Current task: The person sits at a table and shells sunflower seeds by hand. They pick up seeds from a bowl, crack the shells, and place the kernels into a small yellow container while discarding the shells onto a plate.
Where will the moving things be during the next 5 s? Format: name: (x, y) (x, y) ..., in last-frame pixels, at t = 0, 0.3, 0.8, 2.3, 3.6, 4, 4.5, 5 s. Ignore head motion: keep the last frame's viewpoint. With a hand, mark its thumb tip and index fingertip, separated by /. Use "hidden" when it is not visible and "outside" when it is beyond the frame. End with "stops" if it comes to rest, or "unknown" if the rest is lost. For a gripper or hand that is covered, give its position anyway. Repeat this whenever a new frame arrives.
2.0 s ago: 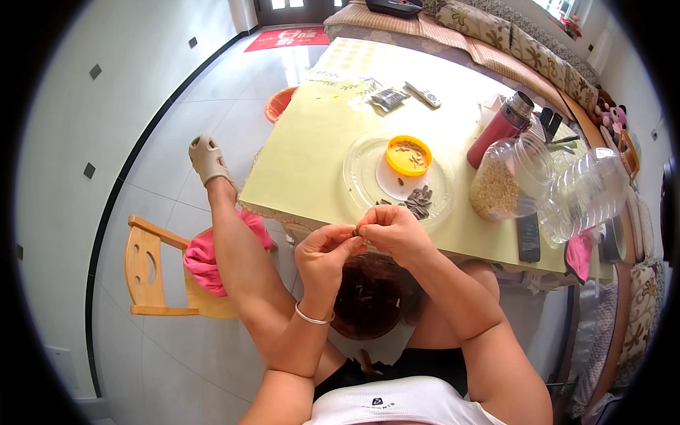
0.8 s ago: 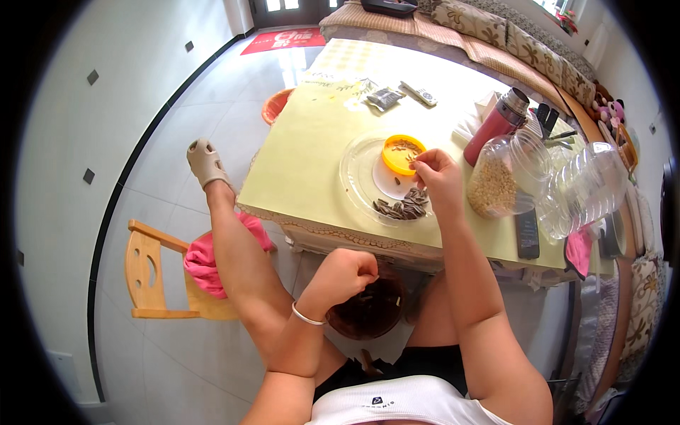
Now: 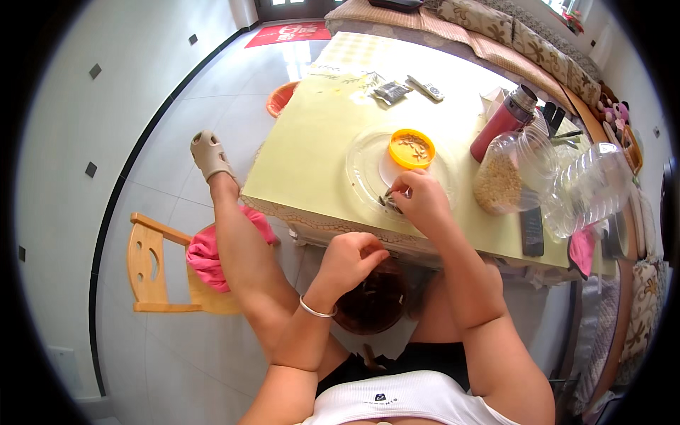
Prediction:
sunflower seed: (388, 194) (368, 225) (355, 224) (365, 228) hidden hidden hidden hidden
sunflower seed: hidden hidden hidden hidden hidden hidden (379, 198) (354, 221)
left hand: (382, 255)/(378, 246) (362, 228)/(361, 211) (354, 227)/(352, 217) (355, 229)/(353, 220) (364, 238)/(366, 234) (371, 270)/(371, 269) (367, 236)/(364, 217) (355, 226)/(353, 214)
right hand: (395, 195)/(397, 191) (372, 221)/(373, 220) (361, 224)/(362, 223) (370, 224)/(374, 225) (389, 194)/(393, 193) (405, 175)/(403, 165) (382, 197)/(384, 193) (359, 222)/(360, 222)

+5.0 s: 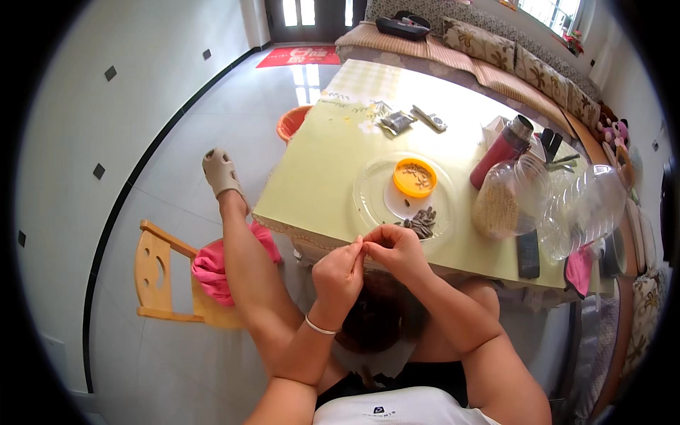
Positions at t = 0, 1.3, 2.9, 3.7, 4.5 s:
sunflower seed: hidden hidden (386, 229) (365, 245) (371, 248)
left hand: (361, 247)/(361, 237) (360, 248)/(363, 245) (376, 258)/(376, 250) (363, 253)/(365, 241) (370, 255)/(371, 241)
right hand: (365, 244)/(366, 244) (386, 268)/(384, 263) (389, 226)/(391, 228) (367, 250)/(372, 251) (373, 248)/(375, 250)

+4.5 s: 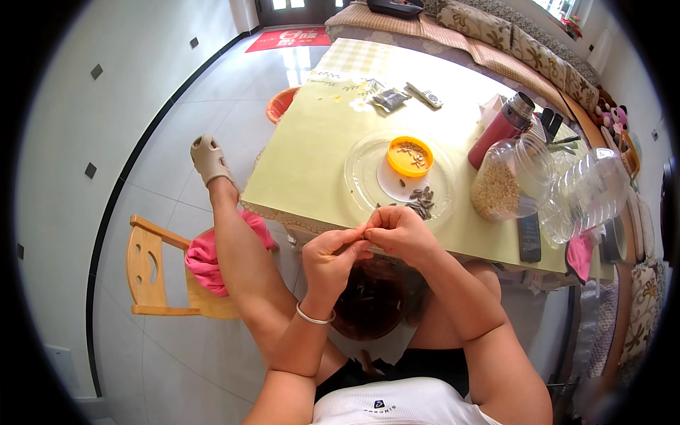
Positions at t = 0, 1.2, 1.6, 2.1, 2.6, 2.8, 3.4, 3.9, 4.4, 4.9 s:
sunflower seed: (364, 232) (357, 240) (371, 246) (419, 164) hidden hidden hidden hidden hidden hidden
sunflower seed: hidden hidden hidden hidden hidden hidden (385, 197) (372, 212) (359, 228) (362, 231)
left hand: (363, 240)/(364, 225) (348, 230)/(351, 226) (367, 246)/(368, 246) (385, 275)/(381, 279) (379, 288)/(381, 284) (376, 285)/(381, 278) (368, 234)/(370, 224) (355, 227)/(357, 218) (357, 233)/(357, 220) (362, 238)/(362, 225)
right hand: (366, 232)/(368, 234) (384, 260)/(384, 259) (389, 255)/(382, 249) (423, 168)/(422, 166) (395, 212)/(395, 203) (391, 214)/(394, 204) (389, 204)/(392, 200) (394, 203)/(397, 198) (363, 230)/(364, 230) (364, 236)/(372, 235)

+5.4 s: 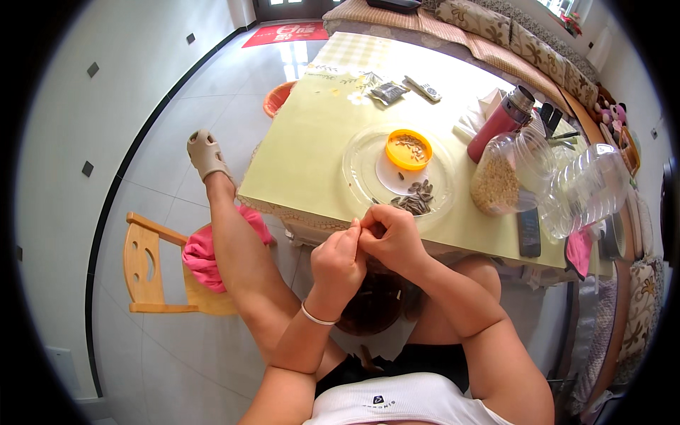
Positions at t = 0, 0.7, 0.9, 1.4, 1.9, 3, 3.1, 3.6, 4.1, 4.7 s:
sunflower seed: (359, 226) (363, 232) (368, 233) (367, 234) (368, 234) (379, 238) (382, 241) hidden hidden hidden
left hand: (357, 236)/(360, 219) (362, 235)/(365, 221) (366, 239)/(369, 227) (362, 241)/(362, 227) (362, 238)/(363, 227) (372, 241)/(372, 230) (373, 241)/(374, 230) (366, 247)/(366, 240) (363, 286)/(362, 286) (374, 290)/(374, 289)
right hand: (360, 231)/(368, 231) (368, 234)/(371, 234) (372, 239)/(375, 238) (369, 235)/(375, 238) (369, 235)/(373, 237) (396, 262)/(396, 252) (394, 251)/(395, 243) (389, 215)/(392, 216) (416, 168)/(414, 163) (405, 197)/(407, 191)

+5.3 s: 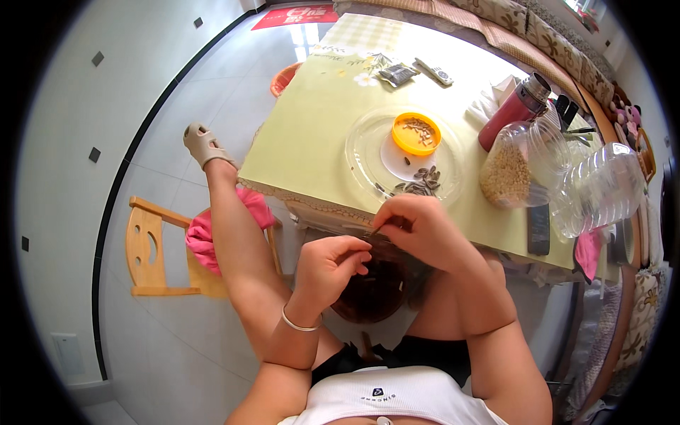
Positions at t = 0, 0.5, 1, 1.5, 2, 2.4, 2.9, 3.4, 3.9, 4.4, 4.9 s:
sunflower seed: (372, 233) (360, 237) (354, 228) (352, 231) (353, 231) (354, 229) (353, 230) (346, 230) (359, 239) (419, 145) hidden
left hand: (365, 255)/(367, 245) (369, 245)/(364, 223) (354, 236)/(354, 225) (353, 238)/(352, 229) (352, 236)/(352, 230) (354, 237)/(352, 221) (353, 235)/(352, 221) (342, 230)/(341, 220) (355, 239)/(362, 234) (369, 261)/(369, 257) (373, 269)/(375, 255)
right hand: (389, 229)/(382, 223) (378, 235)/(375, 228) (358, 231)/(359, 234) (355, 235)/(358, 237) (355, 233)/(359, 236) (358, 230)/(360, 232) (357, 230)/(361, 233) (367, 239)/(369, 237) (371, 243)/(367, 235) (425, 147)/(424, 145) (409, 163)/(414, 161)

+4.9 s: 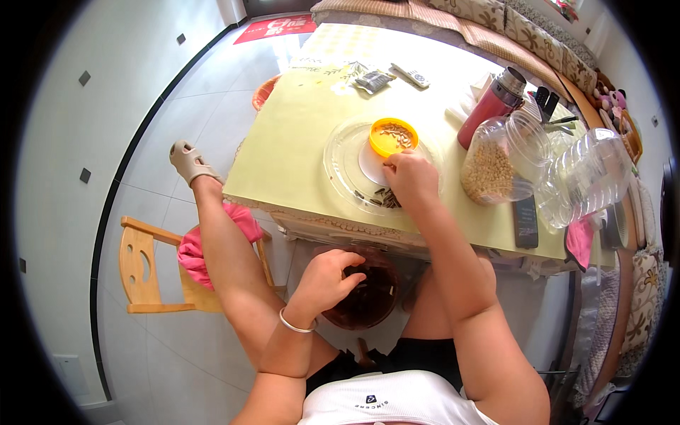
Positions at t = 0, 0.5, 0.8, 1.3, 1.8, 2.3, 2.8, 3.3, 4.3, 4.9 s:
sunflower seed: (386, 165) (338, 228) (327, 236) (326, 242) (328, 241) (326, 240) (326, 239) (329, 240) (403, 142) hidden
left hand: (359, 275)/(359, 261) (328, 241)/(324, 222) (323, 242)/(323, 231) (327, 246)/(324, 235) (329, 245)/(328, 239) (326, 242)/(325, 236) (322, 237)/(319, 235) (326, 238)/(324, 236) (356, 277)/(354, 273) (356, 268)/(358, 252)
right hand: (387, 168)/(392, 166) (344, 229)/(344, 229) (333, 237)/(332, 237) (328, 243)/(335, 240) (335, 242)/(336, 242) (331, 239)/(334, 242) (333, 243)/(335, 242) (335, 241)/(337, 240) (407, 143)/(406, 139) (411, 182)/(413, 181)

